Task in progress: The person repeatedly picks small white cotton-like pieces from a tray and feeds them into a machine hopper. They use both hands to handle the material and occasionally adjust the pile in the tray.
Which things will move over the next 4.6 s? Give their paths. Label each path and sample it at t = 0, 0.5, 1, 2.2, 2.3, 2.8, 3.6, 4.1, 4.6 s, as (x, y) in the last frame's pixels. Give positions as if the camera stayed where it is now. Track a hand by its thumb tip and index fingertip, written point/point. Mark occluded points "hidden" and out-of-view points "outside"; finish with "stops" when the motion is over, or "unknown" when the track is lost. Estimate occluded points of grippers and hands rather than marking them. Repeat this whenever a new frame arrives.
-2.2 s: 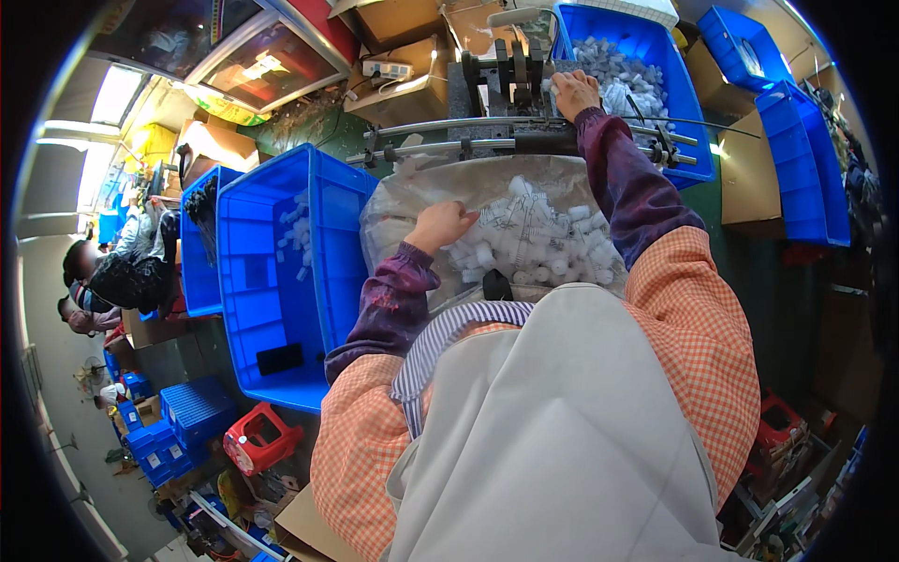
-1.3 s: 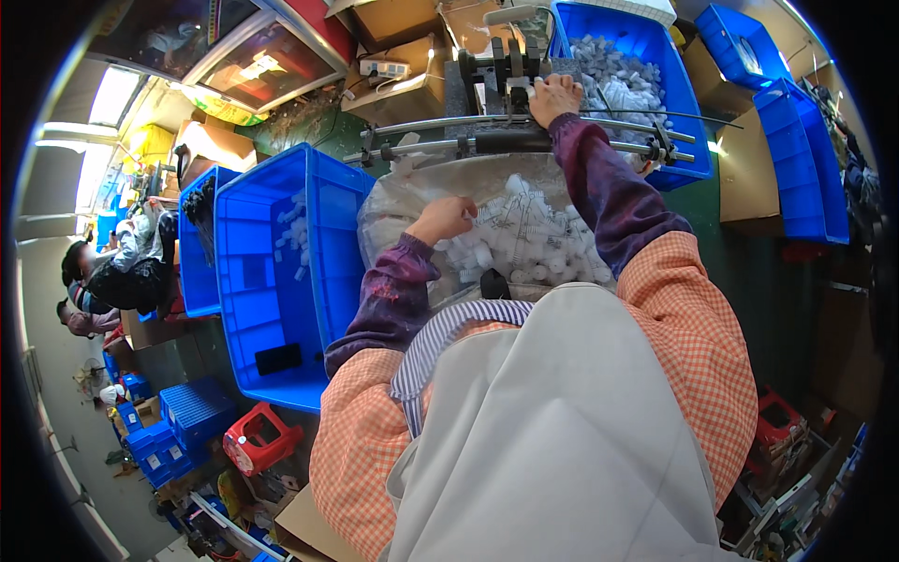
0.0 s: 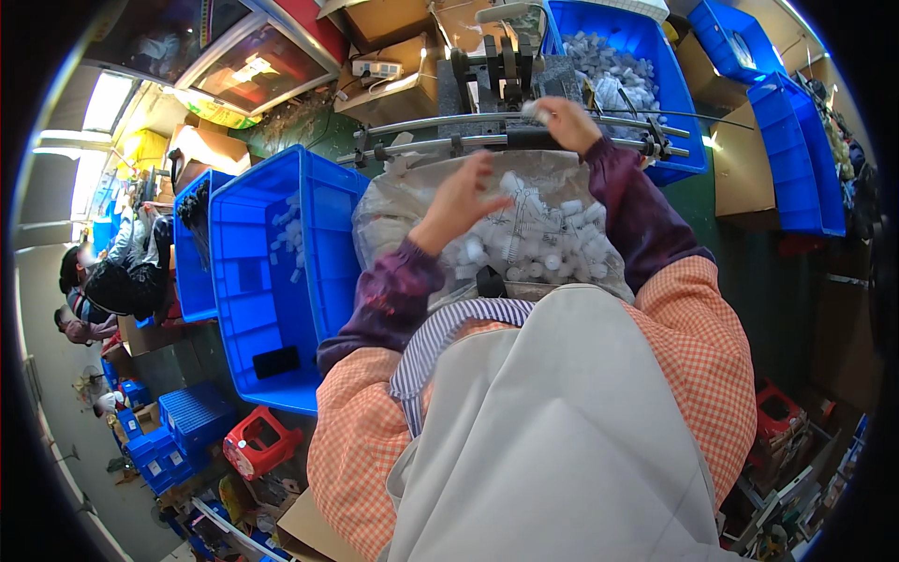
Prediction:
small white brush with wire handle: (532, 110) (539, 80) (543, 81) hidden hidden hidden hidden hidden hidden
small white brush with wire handle: hidden hidden (459, 204) (494, 173) (505, 160) (542, 79) (541, 82) (523, 87) (562, 70)
left hand: (502, 202)/(497, 173) (473, 244)/(477, 230) (467, 203)/(459, 193) (481, 171)/(485, 163) (493, 161)/(497, 153) (468, 242)/(460, 213) (474, 218)/(461, 210) (457, 212)/(453, 204) (456, 185)/(461, 172)
right hand: (539, 115)/(531, 109) (544, 82)/(545, 77) (554, 83)/(559, 77) (609, 76)/(611, 71) (587, 94)/(585, 82) (551, 83)/(548, 78) (551, 90)/(560, 83) (528, 90)/(531, 83) (589, 76)/(591, 72)

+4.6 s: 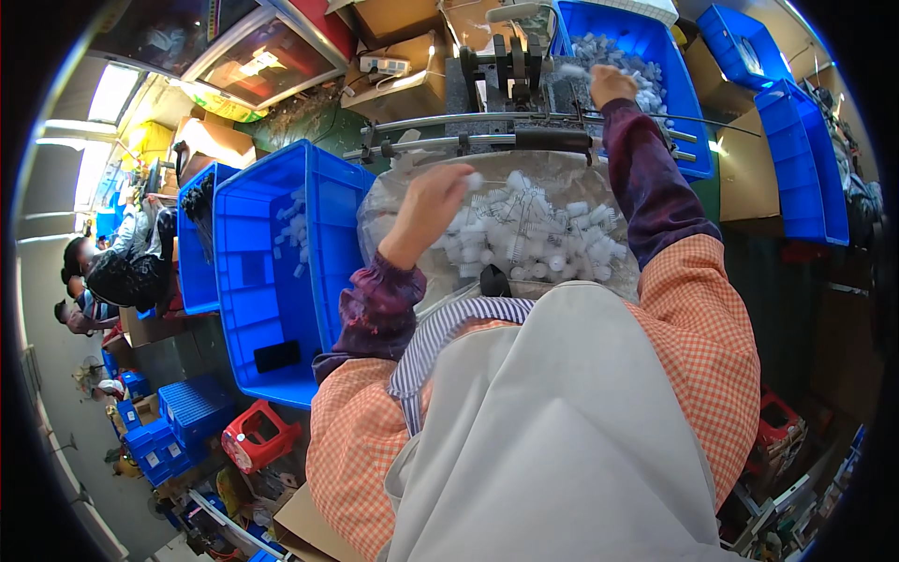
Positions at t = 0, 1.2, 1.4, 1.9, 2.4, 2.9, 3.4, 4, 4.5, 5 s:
small white brush with wire handle: (473, 181) (547, 81) (552, 82) (528, 87) (557, 81) hidden hidden hidden hidden hidden
small white brush with wire handle: hidden (485, 176) (487, 176) (497, 177) (502, 169) (530, 138) (548, 82) (552, 82) (532, 89) (556, 82)
left hand: (464, 183)/(469, 170) (481, 186)/(479, 181) (481, 187)/(480, 182) (485, 187)/(493, 173) (492, 177)/(496, 166) (523, 176)/(515, 151) (502, 223)/(498, 212) (493, 210)/(488, 204) (473, 222)/(461, 216) (454, 202)/(451, 199)
right hand: (599, 78)/(601, 74) (554, 84)/(553, 78) (564, 86)/(570, 82) (529, 90)/(535, 83) (580, 84)/(583, 78) (544, 136)/(532, 126) (556, 84)/(557, 80) (564, 85)/(569, 79) (533, 90)/(541, 85) (573, 87)/(573, 79)

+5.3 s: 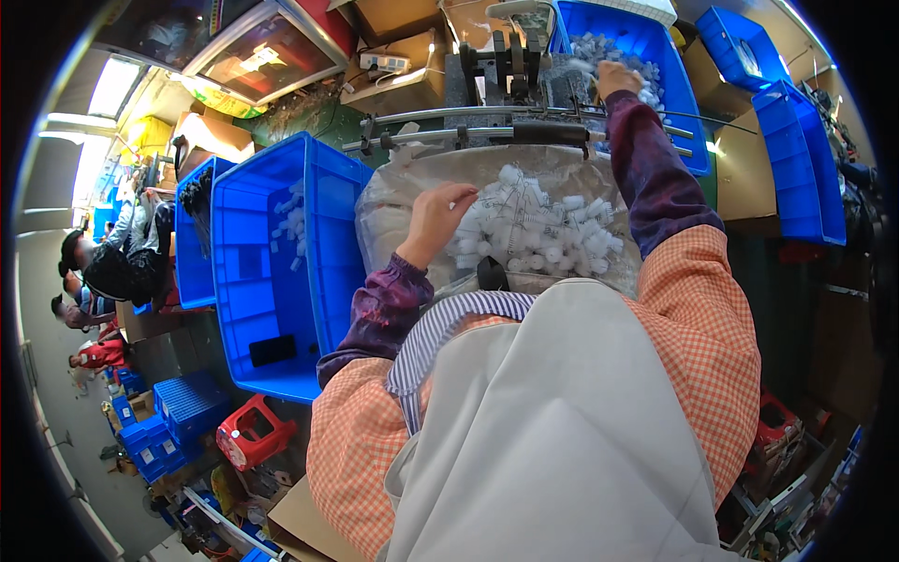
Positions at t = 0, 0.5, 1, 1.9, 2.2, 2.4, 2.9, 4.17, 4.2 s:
small white brush with wire handle: (458, 201) (530, 193) (561, 79) (548, 76) (544, 76) (552, 77) (530, 85) hidden hidden
left hand: (472, 199)/(472, 191) (544, 243)/(563, 231) (449, 229)/(426, 213) (454, 200)/(451, 194) (448, 200)/(445, 192) (446, 194)/(442, 176) (464, 204)/(464, 193) (506, 167)/(504, 159) (512, 164)/(509, 155)
right hand: (605, 76)/(602, 73) (523, 190)/(520, 198) (563, 83)/(563, 77) (553, 80)/(554, 73) (551, 78)/(551, 72) (561, 83)/(567, 75) (530, 86)/(537, 80) (560, 119)/(554, 101) (543, 140)/(532, 122)

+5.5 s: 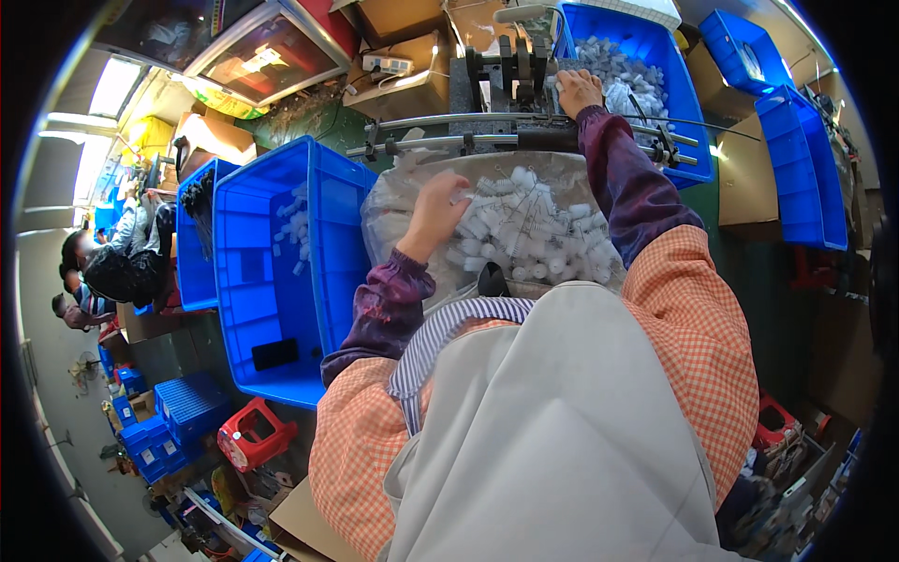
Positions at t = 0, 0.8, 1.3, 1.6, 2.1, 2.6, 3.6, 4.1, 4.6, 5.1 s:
small white brush with wire handle: hidden (457, 166) (468, 161) (508, 161) (562, 84) (552, 83) (551, 83) hidden hidden hidden
small white brush with wire handle: hidden hidden hidden hidden hidden hidden (472, 161) (527, 142) (556, 82) (554, 83)
left hand: (462, 198)/(463, 184) (459, 172)/(454, 159) (469, 166)/(463, 155) (502, 159)/(496, 149) (473, 176)/(458, 161) (464, 188)/(453, 164) (472, 161)/(465, 148) (522, 147)/(517, 134) (529, 211)/(525, 203) (513, 206)/(507, 200)
right hand: (560, 85)/(559, 79) (538, 90)/(547, 85) (571, 88)/(574, 84) (612, 80)/(617, 72) (566, 89)/(562, 83) (561, 84)/(559, 80) (567, 92)/(570, 87) (571, 110)/(568, 93) (565, 85)/(563, 80) (562, 87)/(562, 82)

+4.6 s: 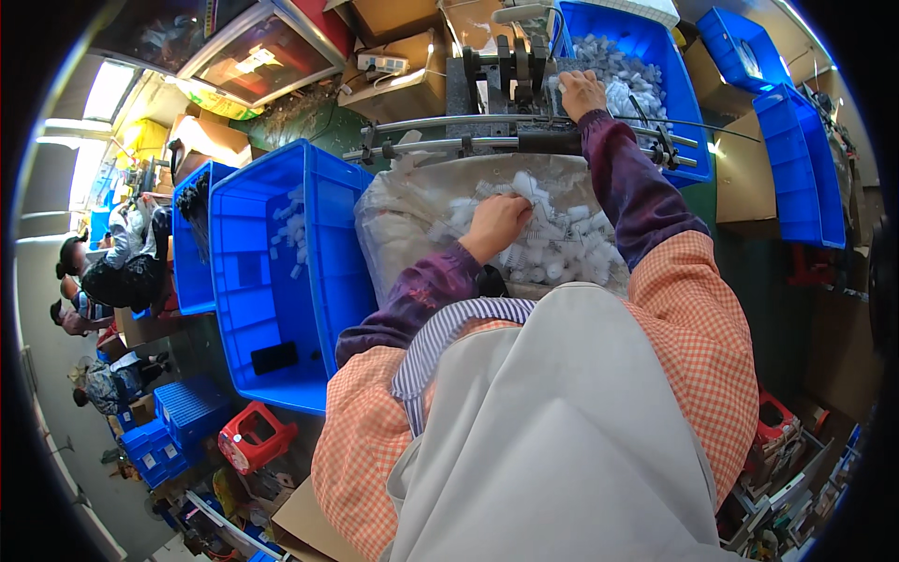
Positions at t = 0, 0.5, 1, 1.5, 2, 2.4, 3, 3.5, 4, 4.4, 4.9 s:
small white brush with wire handle: (553, 83) (551, 84) (549, 82) (546, 83) (537, 84) (586, 71) hidden hidden hidden hidden hidden
small white brush with wire handle: hidden hidden hidden hidden hidden (522, 181) (560, 87) (550, 85) (549, 83) (552, 83) (535, 90)
left hand: (528, 214)/(523, 206) (511, 209)/(505, 203) (502, 195)/(502, 189) (480, 188)/(481, 186) (483, 191)/(483, 183) (520, 186)/(527, 175) (505, 221)/(509, 201) (485, 223)/(488, 210) (493, 220)/(500, 203) (488, 210)/(495, 197) (485, 192)/(491, 181)
right hand: (563, 86)/(561, 81) (560, 88)/(560, 83) (555, 86)/(556, 79) (557, 94)/(565, 88) (551, 93)/(555, 87) (604, 79)/(609, 74) (563, 92)/(563, 89) (556, 86)/(554, 82) (552, 84)/(551, 78) (563, 93)/(570, 87) (540, 92)/(545, 87)

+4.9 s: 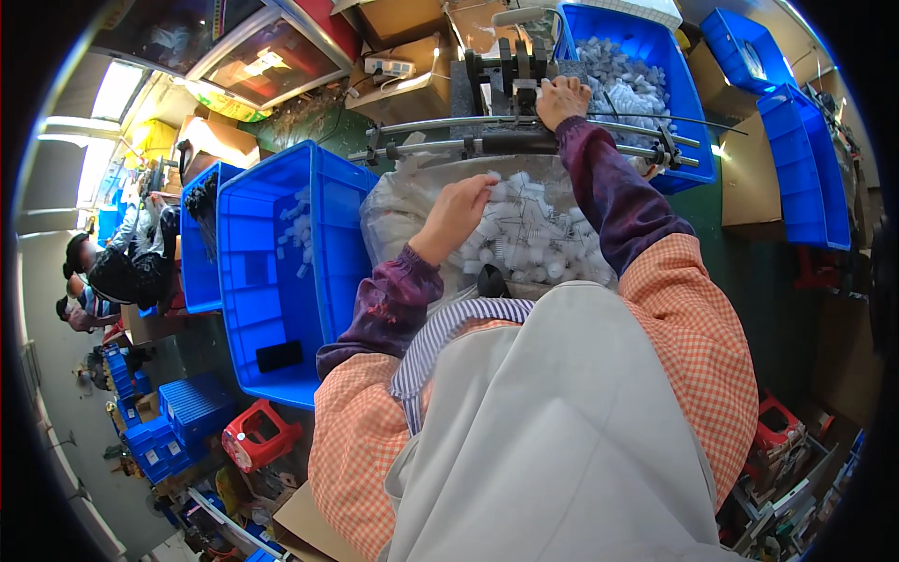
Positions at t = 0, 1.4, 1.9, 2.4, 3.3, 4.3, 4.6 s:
small white brush with wire handle: (493, 178) (555, 85) (558, 85) (535, 92) hidden hidden hidden
small white brush with wire handle: hidden hidden hidden hidden (535, 164) (552, 85) (556, 86)
left hand: (487, 192)/(493, 181) (496, 227)/(490, 217) (472, 217)/(472, 211) (485, 217)/(493, 198) (534, 171)/(530, 151) (495, 194)/(494, 191) (494, 192)/(493, 187)
right hand: (543, 93)/(548, 89) (560, 88)/(563, 83) (568, 89)/(574, 81) (538, 94)/(544, 88) (570, 128)/(562, 111) (560, 86)/(558, 80) (565, 94)/(573, 88)

